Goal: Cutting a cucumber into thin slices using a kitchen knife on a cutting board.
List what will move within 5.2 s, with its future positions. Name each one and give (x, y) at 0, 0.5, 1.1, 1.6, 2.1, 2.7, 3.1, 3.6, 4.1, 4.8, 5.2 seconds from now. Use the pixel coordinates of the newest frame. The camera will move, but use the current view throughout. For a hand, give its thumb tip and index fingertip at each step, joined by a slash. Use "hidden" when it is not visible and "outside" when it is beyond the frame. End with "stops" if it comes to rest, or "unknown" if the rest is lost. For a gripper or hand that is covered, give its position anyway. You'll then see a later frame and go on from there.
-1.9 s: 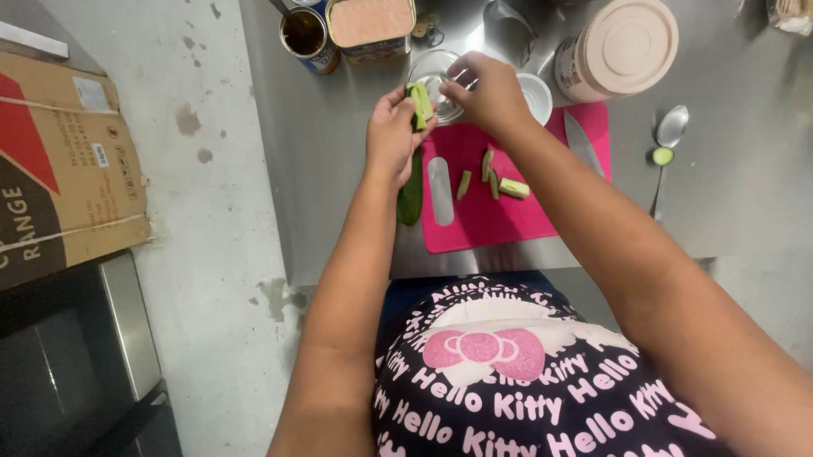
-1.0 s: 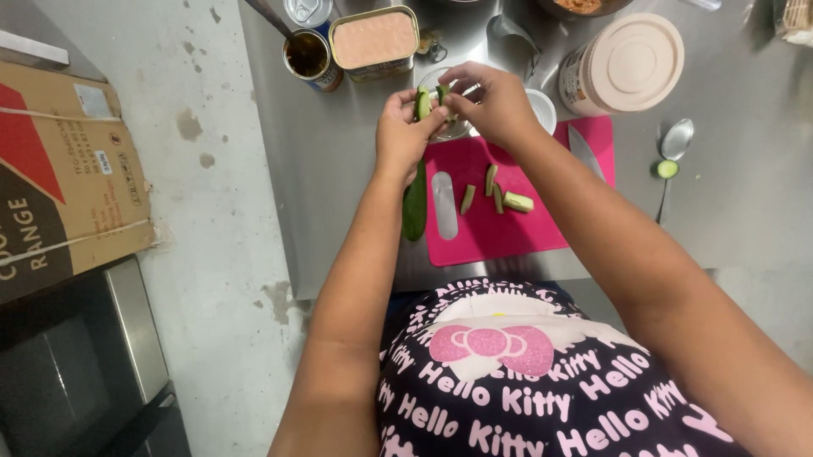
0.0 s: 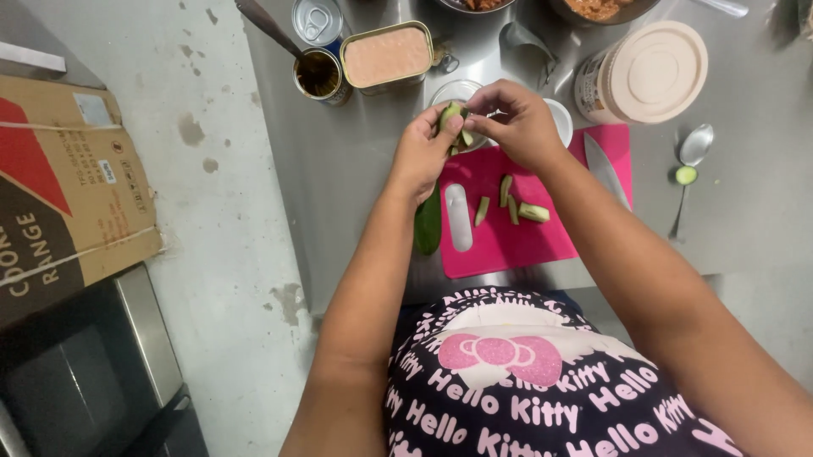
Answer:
bunch of long cucumber slices: (453, 124) (482, 135) (482, 144) (437, 128) (460, 128) (455, 129) (448, 124) (440, 122) (449, 124) (450, 126) (435, 123)
left hand: (459, 117)/(463, 102) (487, 121)/(495, 122) (502, 138)/(502, 133) (434, 120)/(445, 107) (461, 131)/(459, 112) (465, 126)/(453, 113) (454, 119)/(444, 107) (447, 115)/(437, 106) (462, 124)/(449, 109) (441, 114)/(445, 110) (436, 115)/(433, 109)
right hand: (464, 123)/(471, 107) (503, 124)/(500, 123) (535, 111)/(515, 121) (497, 112)/(493, 104) (473, 117)/(457, 95) (468, 118)/(465, 106) (475, 118)/(479, 102) (462, 102)/(456, 88) (460, 114)/(462, 108) (470, 108)/(467, 92) (476, 107)/(465, 85)

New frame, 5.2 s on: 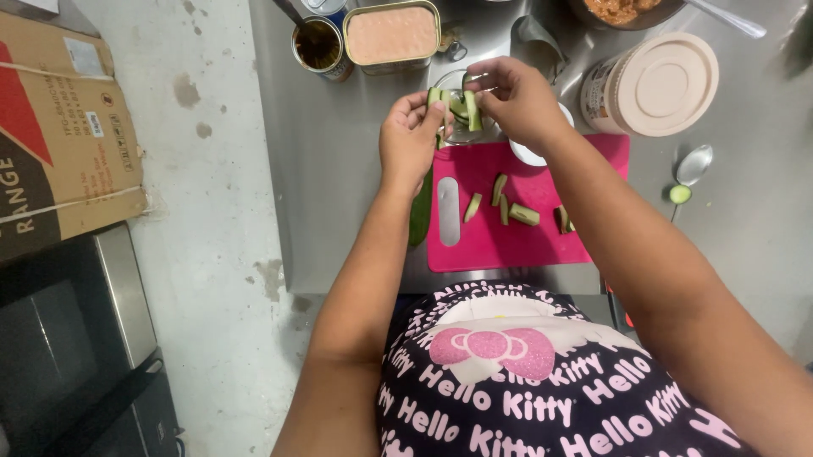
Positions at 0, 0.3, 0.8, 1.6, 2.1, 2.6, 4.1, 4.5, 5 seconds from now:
bunch of long cucumber slices: (437, 110) (451, 107) (454, 105) (458, 116) (429, 106) (448, 108) (454, 112) (461, 108) (461, 108)
left hand: (438, 102)/(436, 95) (462, 112)/(447, 93) (467, 114)/(453, 92) (454, 96)/(453, 94) (422, 87)/(421, 85) (447, 102)/(442, 88) (437, 99)/(444, 87) (445, 102)/(448, 78) (481, 213)/(477, 198)
right hand: (480, 98)/(470, 74) (473, 99)/(473, 84) (470, 102)/(473, 85) (465, 109)/(469, 100) (482, 108)/(487, 102) (467, 105)/(460, 86) (471, 104)/(471, 95) (485, 108)/(477, 101) (517, 185)/(506, 171)

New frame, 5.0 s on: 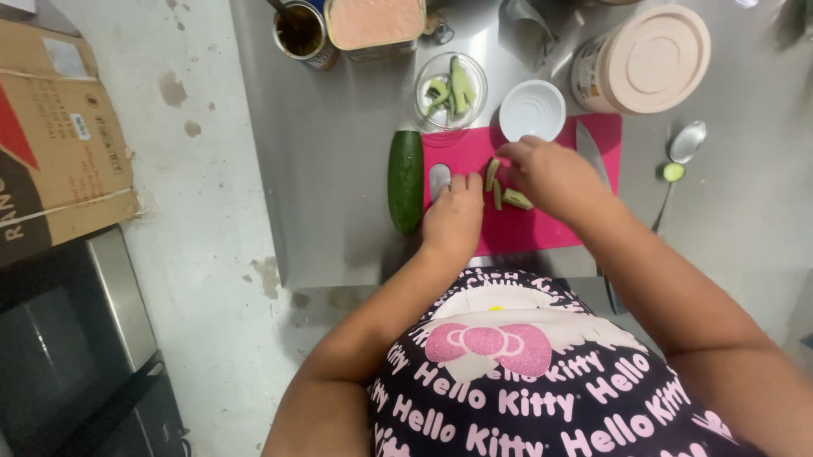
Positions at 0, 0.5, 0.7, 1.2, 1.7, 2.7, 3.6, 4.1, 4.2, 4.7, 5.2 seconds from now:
short cucumber chunk: (517, 199) (517, 199) (517, 199) (517, 199) (517, 199) (517, 199) (517, 199) (513, 200) (513, 200) (522, 182) (529, 172)
green-edged cucumber slice: (492, 173) (493, 178) (498, 176) (495, 152) (475, 120) hidden hidden hidden hidden hidden hidden
left hand: (478, 200)/(472, 185) (479, 191)/(476, 172) (468, 117)/(453, 95) (492, 135)/(497, 140) (467, 118)/(470, 110) (458, 115)/(462, 98) (475, 178)/(476, 178) (428, 93)/(437, 77) (434, 95)/(445, 82) (431, 89)/(441, 77) (486, 135)/(484, 108)
right hand: (513, 170)/(501, 156) (503, 181)/(507, 172) (511, 181)/(514, 170) (511, 150)/(511, 145) (489, 116)/(486, 121) (495, 213)/(508, 192) (461, 107)/(457, 86) (510, 205)/(512, 187) (508, 208)/(512, 187) (510, 191)/(515, 176) (525, 188)/(545, 136)

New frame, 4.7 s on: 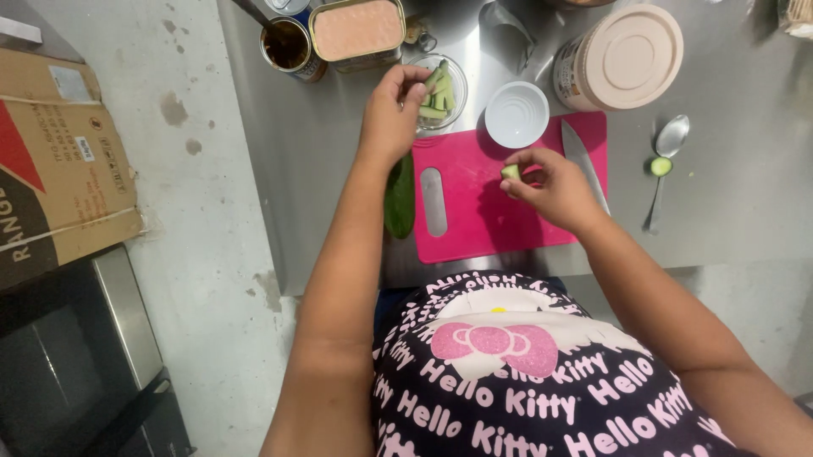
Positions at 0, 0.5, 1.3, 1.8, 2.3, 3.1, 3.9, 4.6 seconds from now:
short cucumber chunk: (512, 173) (515, 158) (504, 170) (532, 161) stops
small bunch of cucumber slices: (548, 200) (548, 200) (548, 200) (591, 167) (580, 165) (479, 51) hidden hidden
dark-skinned cucumber strip: hidden hidden hidden hidden (575, 158) (579, 131) (580, 86) (566, 83)
left hand: (420, 89)/(429, 77) (475, 130)/(472, 104) (495, 187)/(487, 177) (558, 185)/(567, 145) (538, 178)/(553, 139) (435, 58)/(444, 45) (547, 87)/(542, 76) (537, 94)/(530, 82)
right hand: (503, 185)/(507, 170) (516, 180)/(533, 128) (603, 206)/(628, 185) (597, 219)/(627, 196) (554, 173)/(564, 155) (567, 137)/(576, 133) (562, 110)/(570, 96) (556, 119)/(553, 100)

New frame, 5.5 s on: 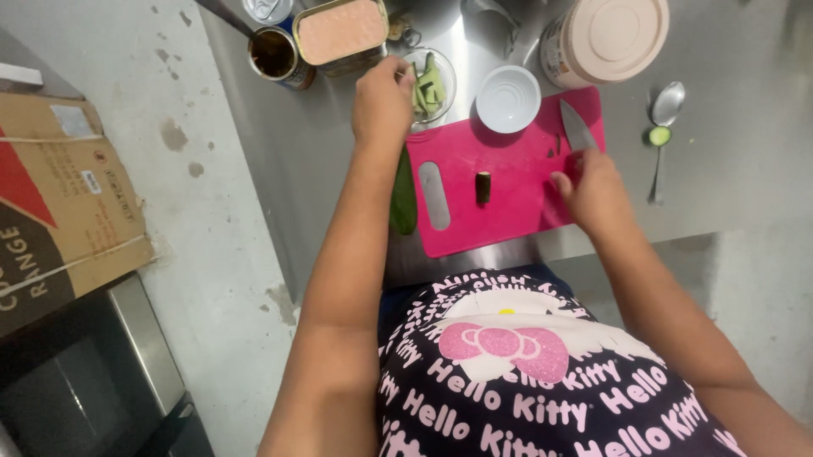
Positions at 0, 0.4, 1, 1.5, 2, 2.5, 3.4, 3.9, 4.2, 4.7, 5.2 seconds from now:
kitchen knife with red and black handle: (582, 137) (582, 137) (582, 137) (582, 137) (582, 137) (596, 191) (495, 198) (479, 202) (476, 201) (467, 196) (457, 180)
short cucumber chunk: (483, 187) (483, 187) (483, 187) (483, 187) (471, 180) (464, 175) (453, 167) (447, 168) stops
dark-skinned cucumber strip: (414, 71) (386, 63) (394, 65) (384, 66) (384, 66) (384, 66) hidden hidden hidden hidden hidden
left hand: (405, 76)/(411, 75) (397, 91)/(392, 84) (396, 95)/(403, 78) (488, 188)/(459, 165) (477, 183)/(471, 165) (456, 184)/(453, 149) (448, 176)/(440, 147) stops
right hand: (556, 176)/(573, 160) (545, 164)/(557, 150) (531, 158)/(538, 143) (530, 146)/(534, 144) (581, 212)/(614, 181) (604, 235)/(610, 214) (514, 245)/(509, 203) (506, 251)/(501, 210) (504, 252)/(499, 210) (495, 249)/(489, 207) (481, 232)/(475, 191)

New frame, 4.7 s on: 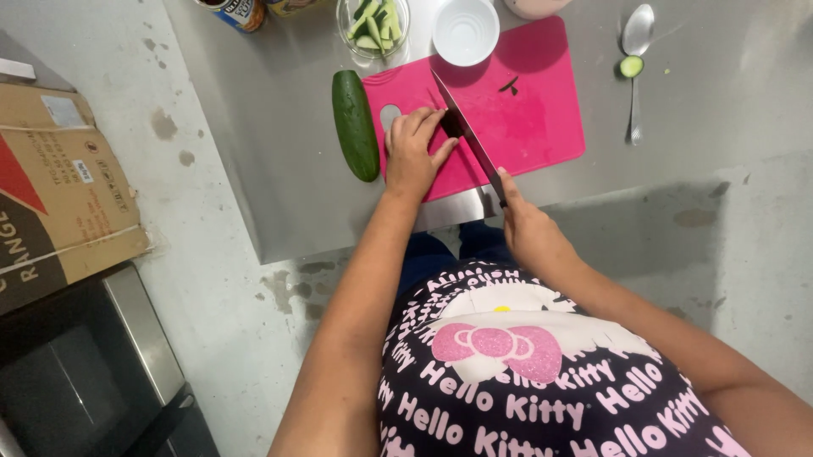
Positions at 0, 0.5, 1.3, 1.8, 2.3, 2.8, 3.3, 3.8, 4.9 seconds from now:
kitchen knife with red and black handle: (478, 149) (468, 131) (478, 140) (480, 146) (473, 137) (470, 130) (469, 120) (472, 125) (464, 117)
right hand: (507, 215)/(499, 170) (492, 198)/(484, 154) (505, 204)/(498, 160) (511, 213)/(500, 167) (502, 206)/(492, 162) (497, 203)/(488, 158) (492, 190)/(486, 145) (495, 195)/(489, 149) (487, 182)/(478, 137)

